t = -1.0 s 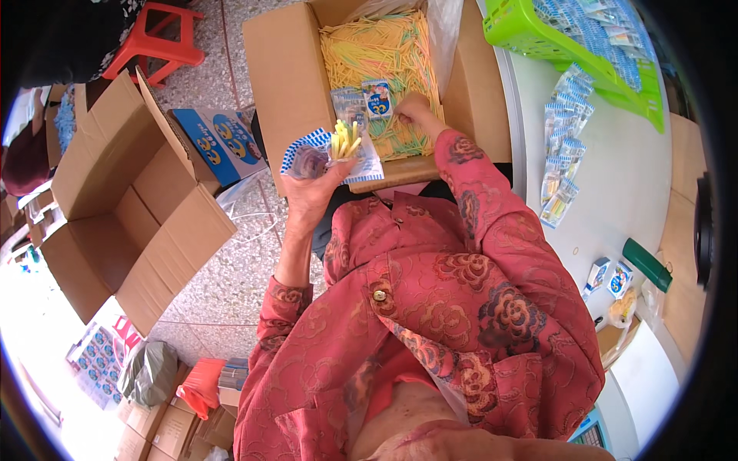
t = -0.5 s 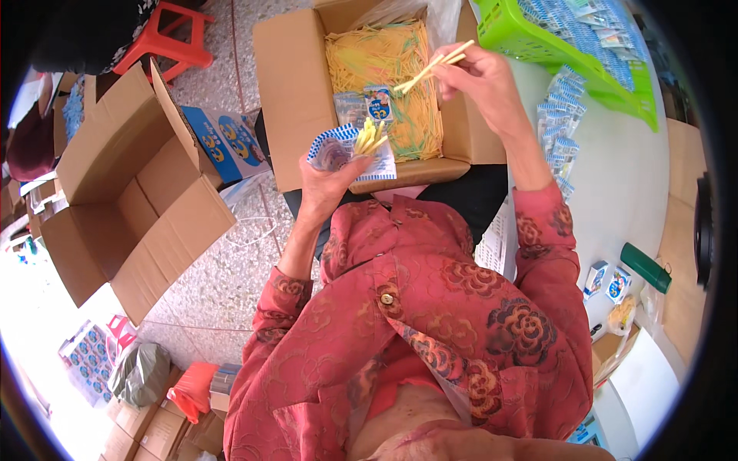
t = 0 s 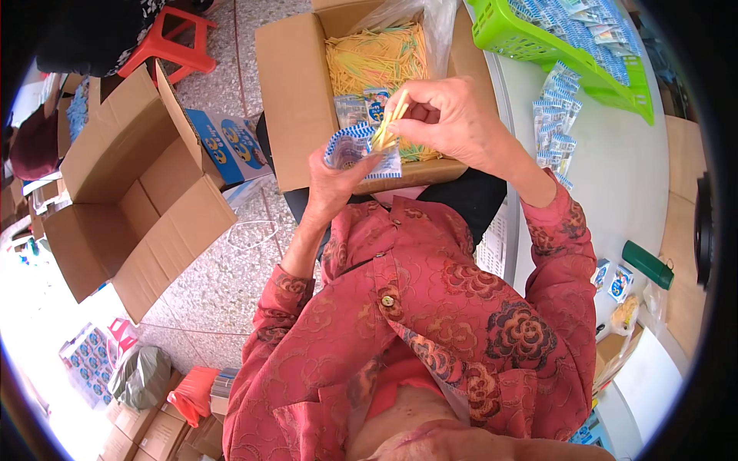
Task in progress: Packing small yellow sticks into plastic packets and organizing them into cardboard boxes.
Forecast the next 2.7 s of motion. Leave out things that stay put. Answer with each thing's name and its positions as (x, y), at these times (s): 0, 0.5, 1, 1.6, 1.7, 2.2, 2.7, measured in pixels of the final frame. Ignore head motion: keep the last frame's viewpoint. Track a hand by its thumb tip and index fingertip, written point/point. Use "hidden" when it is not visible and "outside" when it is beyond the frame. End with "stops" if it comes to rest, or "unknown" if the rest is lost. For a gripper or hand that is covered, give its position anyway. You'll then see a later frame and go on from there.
stack of empty blue-striped plastic packets: (347, 150) (346, 147) (352, 136) (343, 133) (344, 133) (396, 144) (401, 161)
blue-striped plastic packet with yellow sticks: (382, 150) (388, 144) (394, 135) (445, 116) (469, 115) (552, 203) (546, 200)
left hand: (374, 157)/(370, 144) (385, 158)/(378, 140) (395, 154)/(388, 128) (374, 142)/(372, 131) (377, 142)/(377, 133) (412, 156)/(415, 141) (415, 172)/(422, 154)
right hand: (397, 126)/(397, 119) (414, 133)/(400, 99) (420, 124)/(407, 103) (481, 105)/(474, 95) (497, 111)/(492, 103) (567, 189)/(564, 184) (551, 200)/(563, 188)

